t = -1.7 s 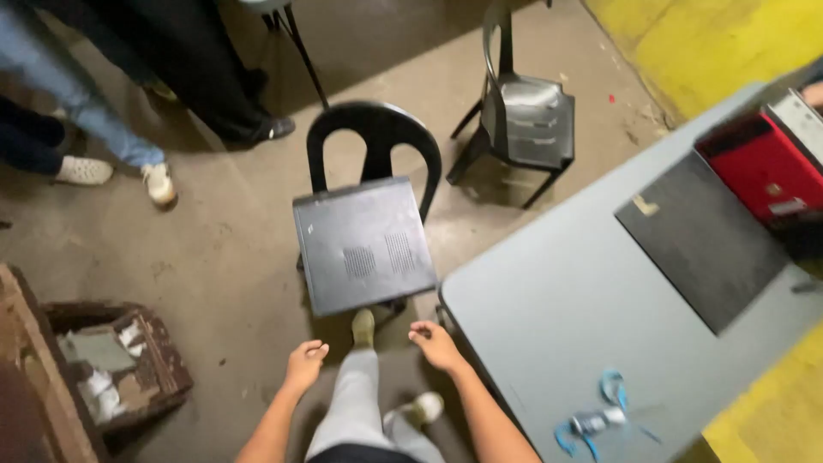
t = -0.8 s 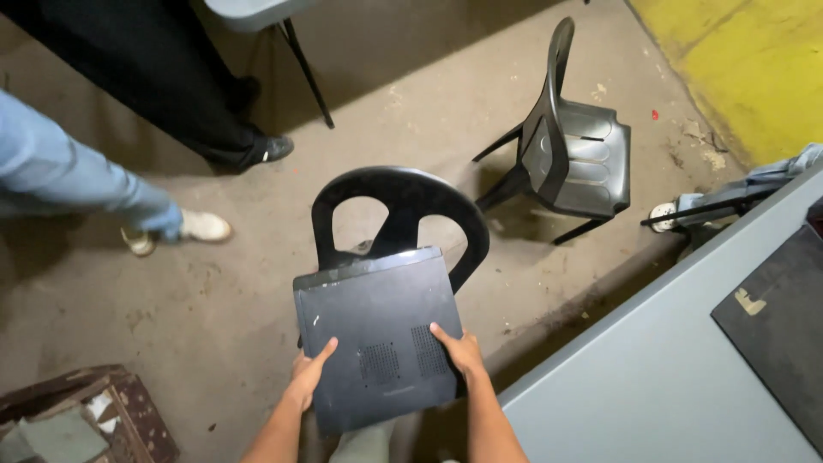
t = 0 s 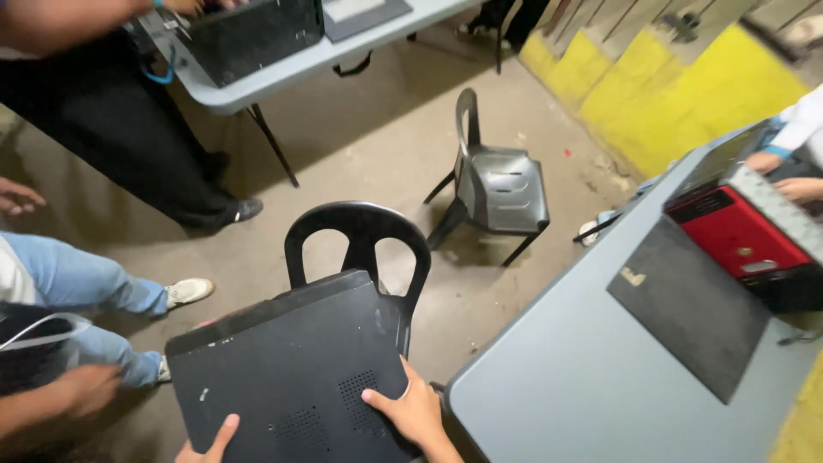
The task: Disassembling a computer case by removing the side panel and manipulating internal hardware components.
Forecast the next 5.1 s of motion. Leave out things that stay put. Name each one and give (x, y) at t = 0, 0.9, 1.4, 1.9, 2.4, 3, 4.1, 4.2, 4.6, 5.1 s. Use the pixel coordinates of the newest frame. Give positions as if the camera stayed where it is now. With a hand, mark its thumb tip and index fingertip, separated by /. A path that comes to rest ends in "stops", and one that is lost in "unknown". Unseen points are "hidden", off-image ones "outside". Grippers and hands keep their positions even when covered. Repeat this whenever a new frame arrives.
black computer case: (293, 379) outside (626, 458) (643, 403) stops
black vented side panel: (296, 386) outside (620, 462) (642, 404) (638, 398) stops
blue anti-static wrist strap: (608, 444) (608, 444) (608, 444) (608, 444) (619, 446) (623, 447) outside outside outside (586, 439)
left hand: (234, 414)/(211, 417) (534, 425)/(472, 393) (569, 380)/(510, 352) (593, 339)/(561, 297) outside outside outside outside outside outside
right hand: (365, 392)/(388, 351) outside outside (675, 446)/(656, 451) outside outside outside outside outside outside

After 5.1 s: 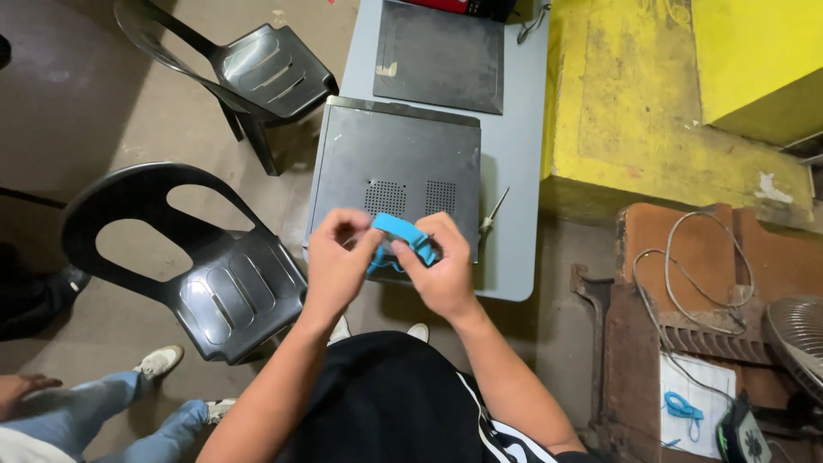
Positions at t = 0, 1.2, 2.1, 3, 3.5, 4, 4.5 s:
blue anti-static wrist strap: (401, 234) (347, 279) (242, 316) outside (230, 339) (196, 366) (134, 330)
left hand: (383, 231)/(371, 225) (419, 185)/(337, 133) (228, 186)/(271, 177) outside (288, 218)/(296, 211) (216, 235)/(227, 235) (114, 211)/(127, 208)
right hand: (394, 242)/(409, 241) (365, 318)/(374, 309) (320, 347)/(339, 343) (488, 336)/(484, 347) (304, 299)/(291, 306) (353, 298)/(353, 294) (464, 337)/(464, 330)

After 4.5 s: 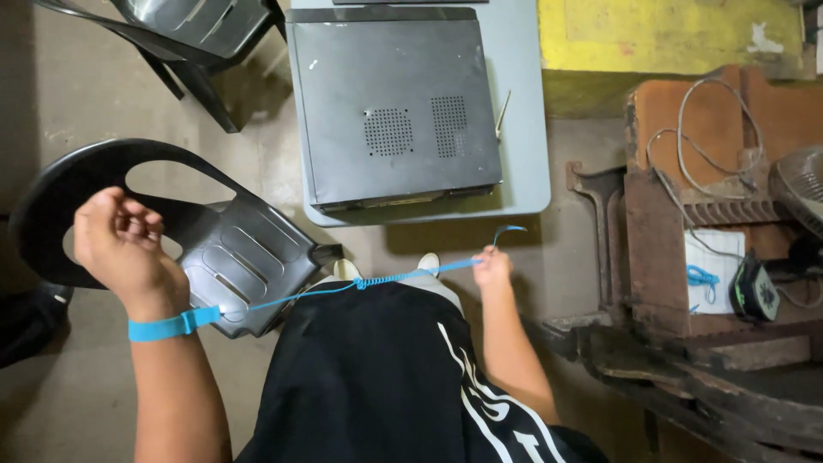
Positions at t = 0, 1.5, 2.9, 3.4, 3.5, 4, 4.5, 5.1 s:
black computer case: (393, 109) (393, 109) (393, 109) (393, 109) (393, 109) (393, 109) (399, 106) (408, 57)
black vented side panel: (395, 111) (395, 111) (395, 111) (395, 111) (395, 111) (395, 111) (399, 106) (408, 68)
blue anti-static wrist strap: (174, 325) (259, 366) (244, 242) (264, 237) (264, 238) (256, 234) (292, 251) (307, 198)
left hand: (106, 201)/(119, 194) (282, 209)/(301, 207) (311, 165)/(275, 150) (337, 165)/(309, 137) (341, 166)/(310, 138) (344, 173)/(313, 142) (319, 164)/(303, 148) (329, 112)/(313, 102)
right hand: (490, 254)/(489, 248) (441, 233)/(435, 241) (459, 211)/(449, 211) (458, 211)/(446, 214) (459, 210)/(447, 212) (452, 201)/(445, 204) (484, 201)/(488, 197) (486, 139)/(502, 131)

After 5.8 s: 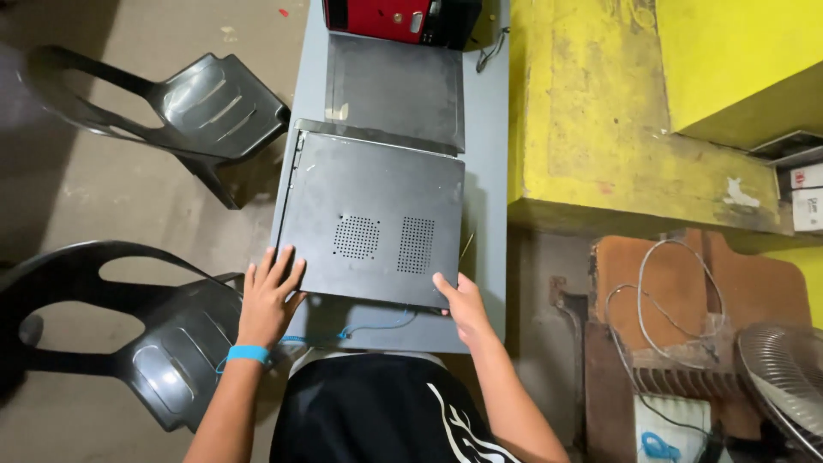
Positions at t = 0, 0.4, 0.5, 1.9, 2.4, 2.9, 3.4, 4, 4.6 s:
black computer case: (373, 212) (373, 212) (373, 212) (358, 256) stops
black vented side panel: (375, 220) (377, 235) (391, 239) (387, 130) stops
blue anti-static wrist strap: (249, 354) (243, 371) (250, 375) (263, 400) (266, 416) (251, 316) stops
left hand: (303, 294)/(305, 262) (305, 309)/(306, 280) (297, 298)/(271, 268) (305, 328)/(281, 335) (300, 318)/(226, 333) (283, 246)/(265, 215) stops
right hand: (435, 274)/(436, 277) (451, 303)/(450, 291) (464, 317)/(464, 303) (436, 175)/(457, 166) (452, 200)/(459, 193) (435, 262)/(446, 247) (437, 261)/(446, 245) (437, 259)/(447, 244) (427, 259)/(431, 253)

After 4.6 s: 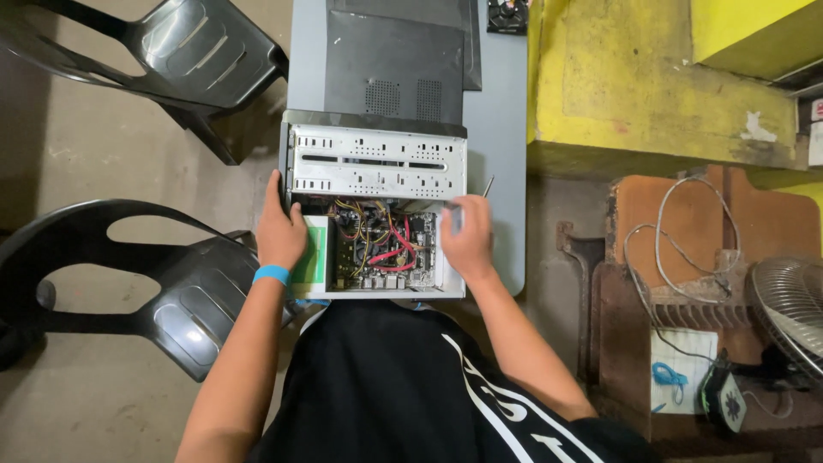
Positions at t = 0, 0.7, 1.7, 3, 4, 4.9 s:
blue anti-static wrist strap: (271, 275) (270, 277) (268, 278) (270, 280) (325, 238) (324, 241)
left hand: (294, 208)/(275, 171) (296, 210)/(275, 172) (294, 210)/(272, 170) (293, 208)/(273, 172) (388, 204)/(383, 169) (389, 206)/(384, 166)
right hand: (446, 210)/(450, 204) (429, 247)/(436, 252) (435, 247)/(436, 252) (431, 250)/(434, 253) (386, 217)/(391, 217) (389, 222)/(386, 223)

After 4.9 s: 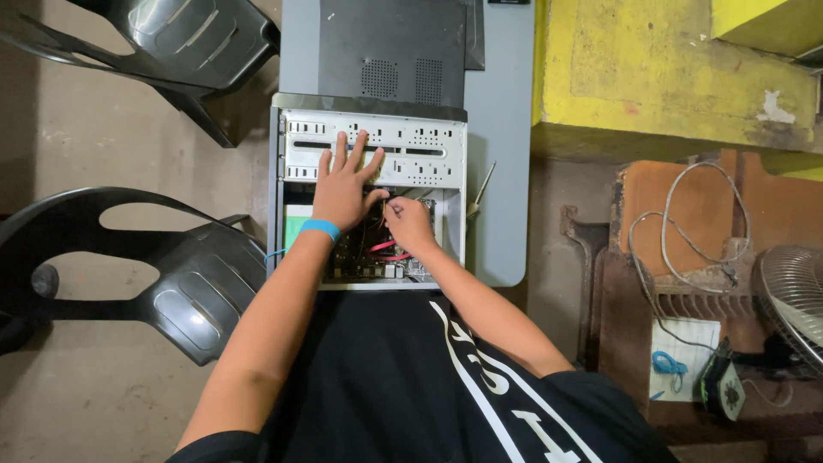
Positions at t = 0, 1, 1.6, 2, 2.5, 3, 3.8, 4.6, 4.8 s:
blue anti-static wrist strap: (320, 229) (323, 232) (321, 233) (321, 233) (324, 233) (322, 229) (344, 269) (320, 306) (311, 320)
red SATA cable: (390, 248) (390, 248) (390, 248) (392, 244) (398, 243) (401, 255) (432, 239) (427, 251) (452, 242)
left hand: (388, 192)/(383, 151) (383, 191)/(382, 155) (383, 190)/(383, 154) (382, 191)/(382, 155) (383, 191)/(382, 156) (383, 191)/(383, 154) (389, 240)/(394, 237) (396, 218)/(381, 205) (396, 226)/(371, 198)
right hand: (388, 208)/(385, 209) (421, 212)/(412, 212) (391, 208)/(391, 211) (396, 205)/(398, 213) (395, 210)/(398, 216) (417, 223)/(418, 211) (451, 223)/(461, 209) (417, 249)/(393, 241) (416, 260)/(384, 246)

